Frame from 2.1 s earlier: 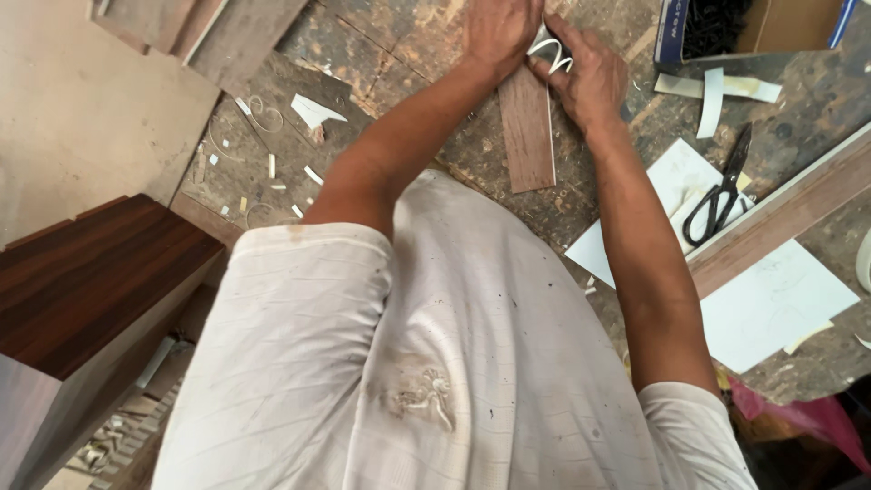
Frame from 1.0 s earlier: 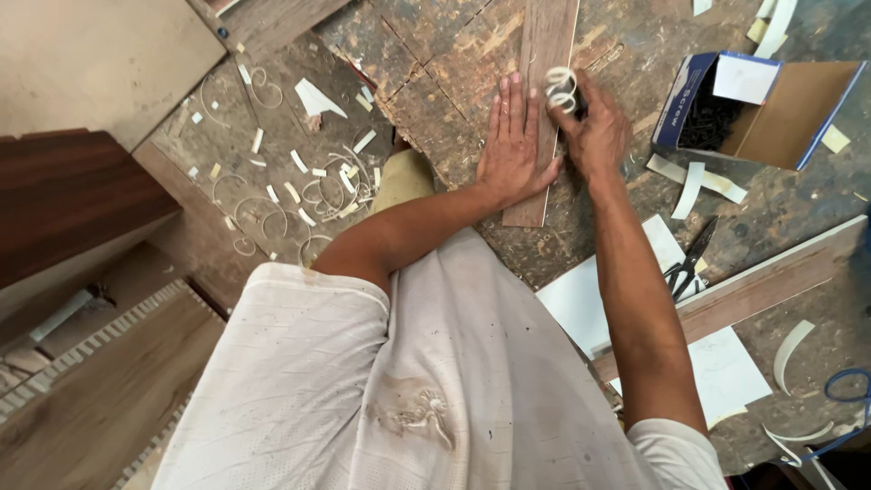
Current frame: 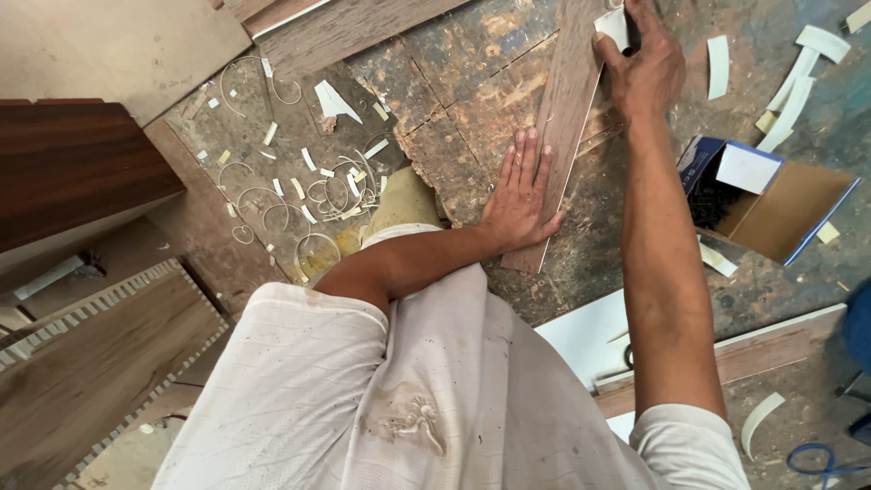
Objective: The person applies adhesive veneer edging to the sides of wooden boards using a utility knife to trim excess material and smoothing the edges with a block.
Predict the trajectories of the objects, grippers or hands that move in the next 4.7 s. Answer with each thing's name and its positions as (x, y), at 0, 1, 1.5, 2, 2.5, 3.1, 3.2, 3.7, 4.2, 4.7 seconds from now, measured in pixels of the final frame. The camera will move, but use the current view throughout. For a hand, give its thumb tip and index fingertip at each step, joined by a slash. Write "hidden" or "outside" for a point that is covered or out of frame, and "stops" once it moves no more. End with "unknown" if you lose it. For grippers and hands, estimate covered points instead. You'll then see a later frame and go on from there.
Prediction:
flat metal plane blade: (618, 30) (615, 3) (652, 37) (574, 197) stops
narrow wooden board with white edging: (563, 116) (553, 119) (550, 124) (539, 130) (558, 119) (627, 363) (629, 357) (622, 349) (624, 368) (624, 368)
bunch of white edging scraps: (793, 93) (793, 93) (793, 93) (793, 93) (793, 93) (793, 93) (793, 93) (793, 93) (730, 86) (717, 117)
left hand: (562, 212)/(543, 143) (558, 201)/(533, 133) (552, 203)/(532, 131) (542, 208)/(534, 141) (537, 241)/(536, 171) (570, 55)/outside (578, 46)/outside (599, 48)/(626, 32) (704, 59)/(750, 40) (680, 101)/(714, 86)
right hand: (599, 38)/(629, 1) (594, 0)/outside (633, 41)/outside (561, 205)/(585, 188) (508, 264)/(511, 260) (553, 401)/(548, 396) (554, 396)/(553, 399) (525, 380)/(528, 381) (516, 380)/(515, 377) (506, 374)/(505, 370)

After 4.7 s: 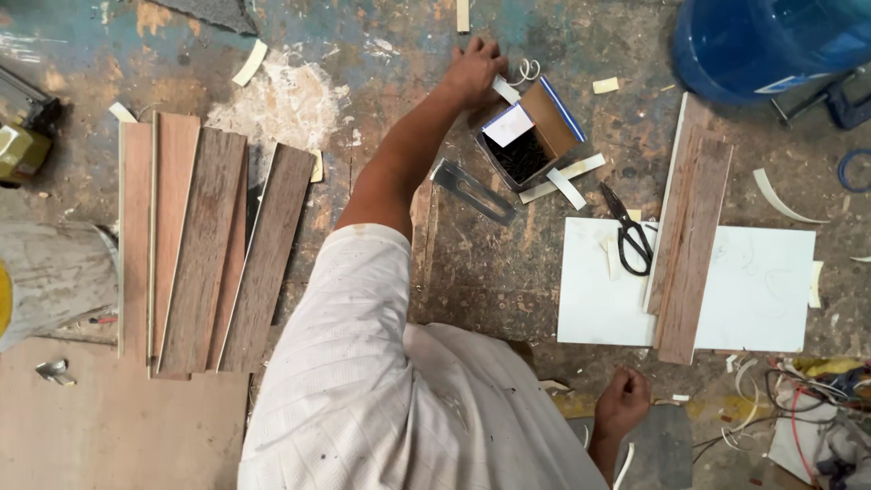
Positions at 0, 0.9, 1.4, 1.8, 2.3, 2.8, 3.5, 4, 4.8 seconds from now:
flat metal plane blade: (474, 192) (474, 192) (474, 192) (440, 237) (434, 234) (527, 348) (509, 373) (497, 374) (500, 368)
narrow wooden board with white edging: (267, 257) (267, 257) (267, 257) (267, 257) (257, 270) (314, 249) (410, 223) (439, 267) (435, 274)
bunch of white edging scraps: (506, 82) (485, 94) (337, 239) (302, 472) hidden hidden hidden hidden hidden
left hand: (494, 96)/(501, 71) (473, 106)/(477, 83) (354, 230)/(344, 204) (324, 475)/(314, 450) (276, 304)/(219, 280) (316, 283)/(295, 237) (438, 304)/(461, 265) (484, 360)/(496, 287) (488, 363)/(496, 294)
right hand: (623, 368)/(621, 367) (617, 385)/(610, 382) (543, 311)/(540, 309) (466, 251)/(463, 220) (454, 243)/(454, 215) (535, 330)/(536, 335) (511, 363)/(522, 351) (488, 375)/(512, 342) (483, 375)/(509, 347)

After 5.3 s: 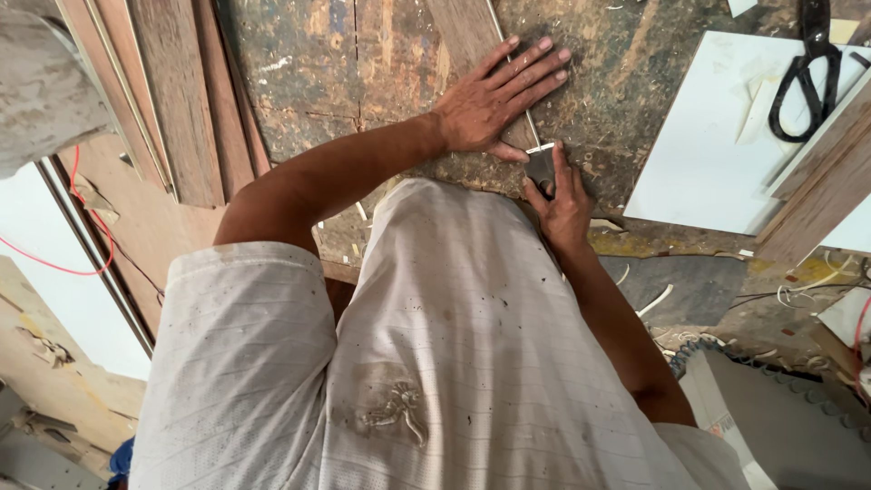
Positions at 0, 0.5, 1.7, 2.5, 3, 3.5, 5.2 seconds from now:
flat metal plane blade: (542, 166) (544, 164) (560, 125) (535, 22) (536, 3) outside hidden
narrow wooden board with white edging: (474, 44) (478, 50) hidden (495, 8) outside outside outside
right hand: (527, 180)/(561, 141) (536, 184)/(560, 137) (552, 145)/(551, 97) (522, 50)/outside (523, 32)/outside (507, 15)/outside outside

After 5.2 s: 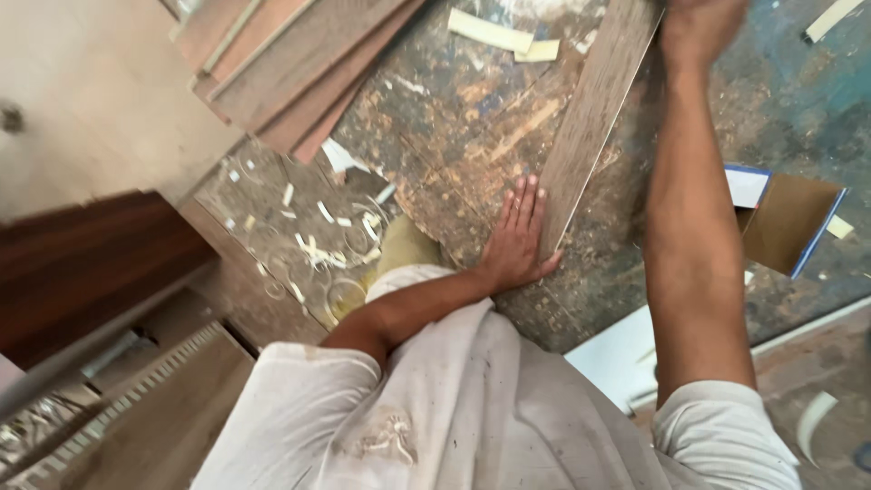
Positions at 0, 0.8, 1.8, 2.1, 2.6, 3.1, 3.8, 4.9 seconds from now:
flat metal plane blade: hidden (577, 293) (570, 298) (547, 313) (545, 309) (542, 304) (536, 301) (559, 284)
narrow wooden board with white edging: (592, 116) (556, 151) (545, 144) (542, 167) (552, 193) (552, 192) (550, 193) (553, 184)
left hand: (561, 251)/(538, 189) (542, 245)/(510, 175) (550, 102)/(518, 46) (559, 222)/(571, 167) (553, 305)/(595, 246) (539, 311)/(595, 250) (527, 306)/(597, 259) (585, 175)/(577, 125)
right hand: outside (564, 289)/(591, 272) (553, 298)/(585, 286) (531, 317)/(572, 301) (528, 310)/(571, 303) (526, 304)/(569, 298) (523, 300)/(561, 293) (542, 296)/(570, 268)

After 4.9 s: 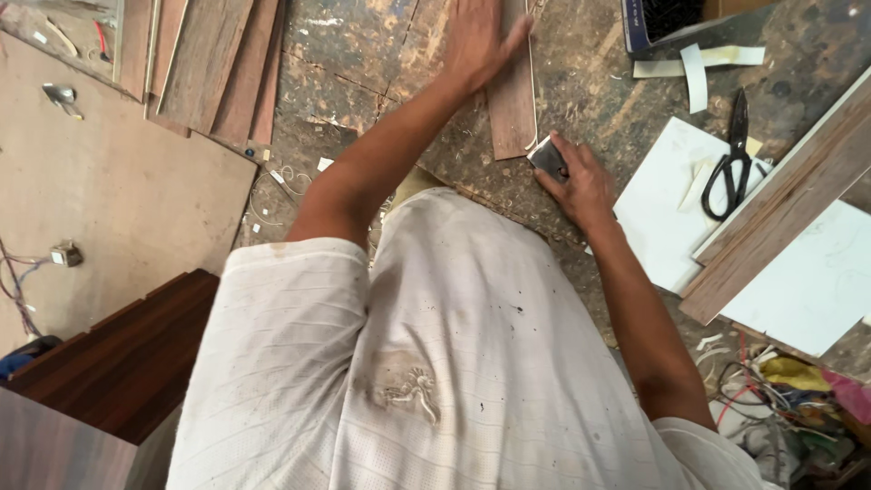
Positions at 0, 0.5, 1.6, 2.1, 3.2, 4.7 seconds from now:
flat metal plane blade: (548, 158) (544, 137) (547, 38) (545, 23) outside outside
narrow wooden board with white edging: (509, 61) (514, 51) (522, 58) (522, 15) outside outside
left hand: (530, 24)/outside (538, 26)/outside (537, 29)/outside (545, 105)/(496, 46) (558, 76)/(512, 28) (552, 37)/outside
right hand: (537, 178)/(554, 135) (536, 164)/(543, 126) (542, 73)/(553, 27) (540, 49)/outside outside outside

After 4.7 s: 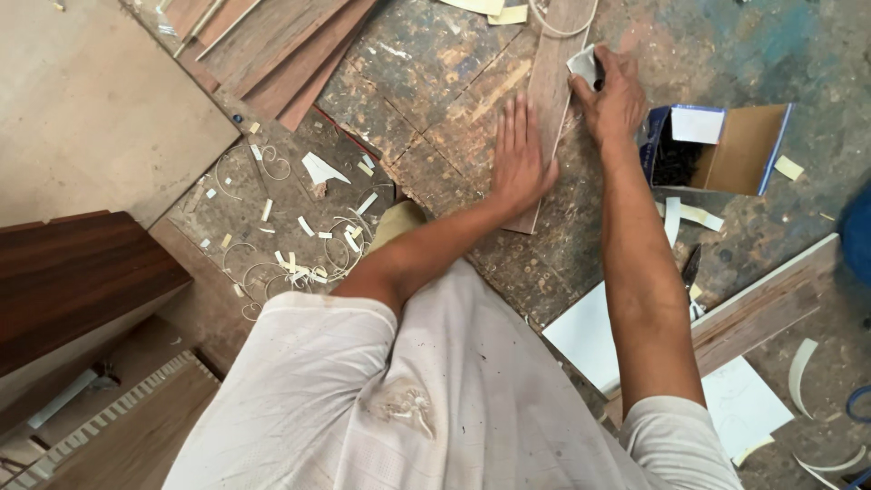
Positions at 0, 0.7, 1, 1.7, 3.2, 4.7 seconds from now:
flat metal plane blade: (587, 65) (602, 21) (617, 3) outside (487, 210) (487, 210)
narrow wooden board with white edging: (548, 88) (542, 110) (543, 114) (538, 119) (553, 177) (671, 376)
long curled white edging strip: (561, 30) (561, 30) (561, 30) (561, 30) hidden (490, 9)
left hand: (555, 161)/(528, 103) (553, 155)/(533, 101) (552, 163)/(533, 108) (552, 160)/(532, 109) (522, 234)/(509, 165) outside
right hand: (570, 85)/(600, 51) (579, 53)/(608, 17) (590, 29)/(617, 0) (590, 14)/outside (508, 265)/(506, 261) (481, 366)/(481, 365)

